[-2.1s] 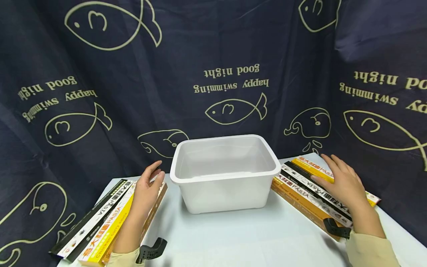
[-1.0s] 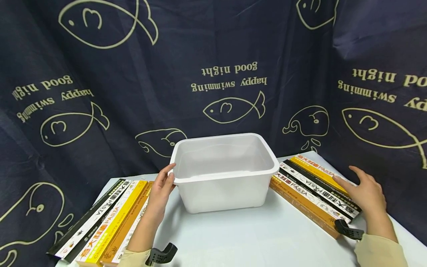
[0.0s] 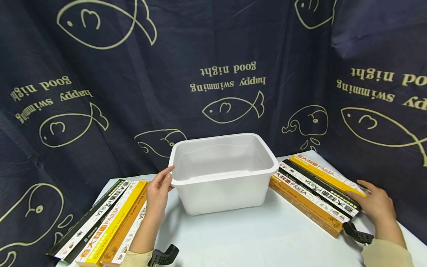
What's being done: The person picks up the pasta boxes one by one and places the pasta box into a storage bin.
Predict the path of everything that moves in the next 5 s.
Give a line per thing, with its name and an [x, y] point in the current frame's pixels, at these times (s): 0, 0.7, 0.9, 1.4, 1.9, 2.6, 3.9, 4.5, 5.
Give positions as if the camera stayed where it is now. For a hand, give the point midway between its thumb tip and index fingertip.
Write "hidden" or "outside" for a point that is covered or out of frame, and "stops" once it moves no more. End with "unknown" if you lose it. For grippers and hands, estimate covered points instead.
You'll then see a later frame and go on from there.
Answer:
yellow and white pasta box: [328, 175] [330, 177] [330, 177] [330, 174] [330, 171] [330, 169] [325, 154] [320, 142] [311, 138]
right hand: [358, 186] [362, 192] [363, 192] [363, 183] [361, 176] [360, 172] [358, 157] [358, 147] [354, 142]

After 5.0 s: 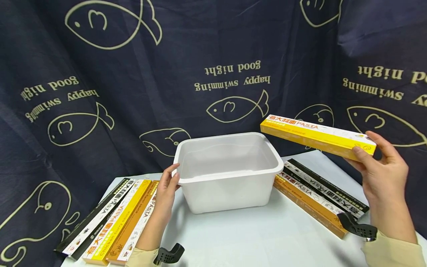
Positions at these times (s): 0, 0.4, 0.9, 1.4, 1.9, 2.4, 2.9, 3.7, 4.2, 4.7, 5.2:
yellow and white pasta box: [317, 137] [302, 142] [286, 148] [272, 152] [264, 154] [255, 157] [247, 163] [242, 168] [233, 168] [230, 169] hidden
right hand: [361, 142] [346, 143] [329, 144] [311, 144] [300, 143] [286, 143] [274, 146] [260, 153] [251, 155] stops

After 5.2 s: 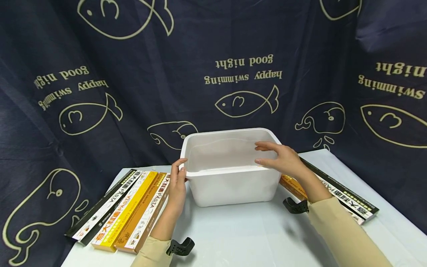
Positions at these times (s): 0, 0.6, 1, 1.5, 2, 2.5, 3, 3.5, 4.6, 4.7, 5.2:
right hand: [256, 152] [261, 147] [264, 147] [275, 150] [286, 156] [303, 165] [315, 171] [326, 177] [342, 183] [343, 184] [349, 187]

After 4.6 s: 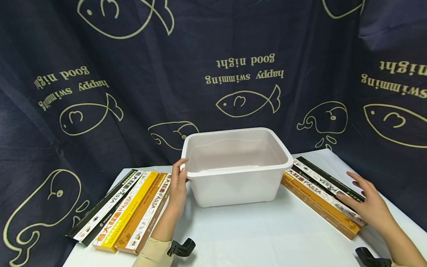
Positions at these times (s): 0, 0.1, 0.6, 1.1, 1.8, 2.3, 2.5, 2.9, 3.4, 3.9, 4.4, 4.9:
black and white pasta box: [332, 185] [332, 185] [332, 185] [332, 185] [332, 185] [332, 184] [332, 184] [333, 184] [335, 183] [339, 182] stops
right hand: [345, 183] [346, 184] [351, 188] [353, 190] [359, 194] [360, 199] [360, 200] [362, 199] [365, 193] [364, 189] [374, 186] [377, 186]

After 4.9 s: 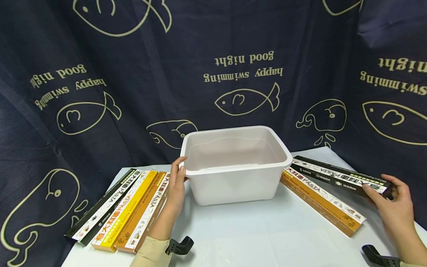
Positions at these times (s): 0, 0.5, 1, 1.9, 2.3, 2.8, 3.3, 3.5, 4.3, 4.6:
black and white pasta box: [340, 177] [340, 177] [338, 176] [338, 169] [337, 163] [335, 156] [333, 147] [331, 145] [311, 141] [302, 145]
right hand: [376, 183] [375, 182] [372, 180] [375, 172] [377, 167] [378, 162] [378, 157] [377, 154] [360, 149] [348, 149]

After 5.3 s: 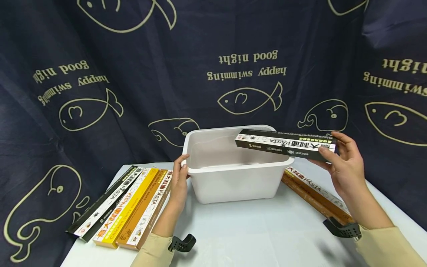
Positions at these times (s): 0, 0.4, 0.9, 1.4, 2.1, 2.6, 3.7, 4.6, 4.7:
black and white pasta box: [286, 144] [281, 144] [268, 144] [259, 144] [250, 148] [249, 151] [245, 150] [240, 151] [240, 152]
right hand: [328, 141] [318, 138] [300, 135] [289, 133] [272, 133] [268, 137] [270, 134] [266, 137] [265, 138]

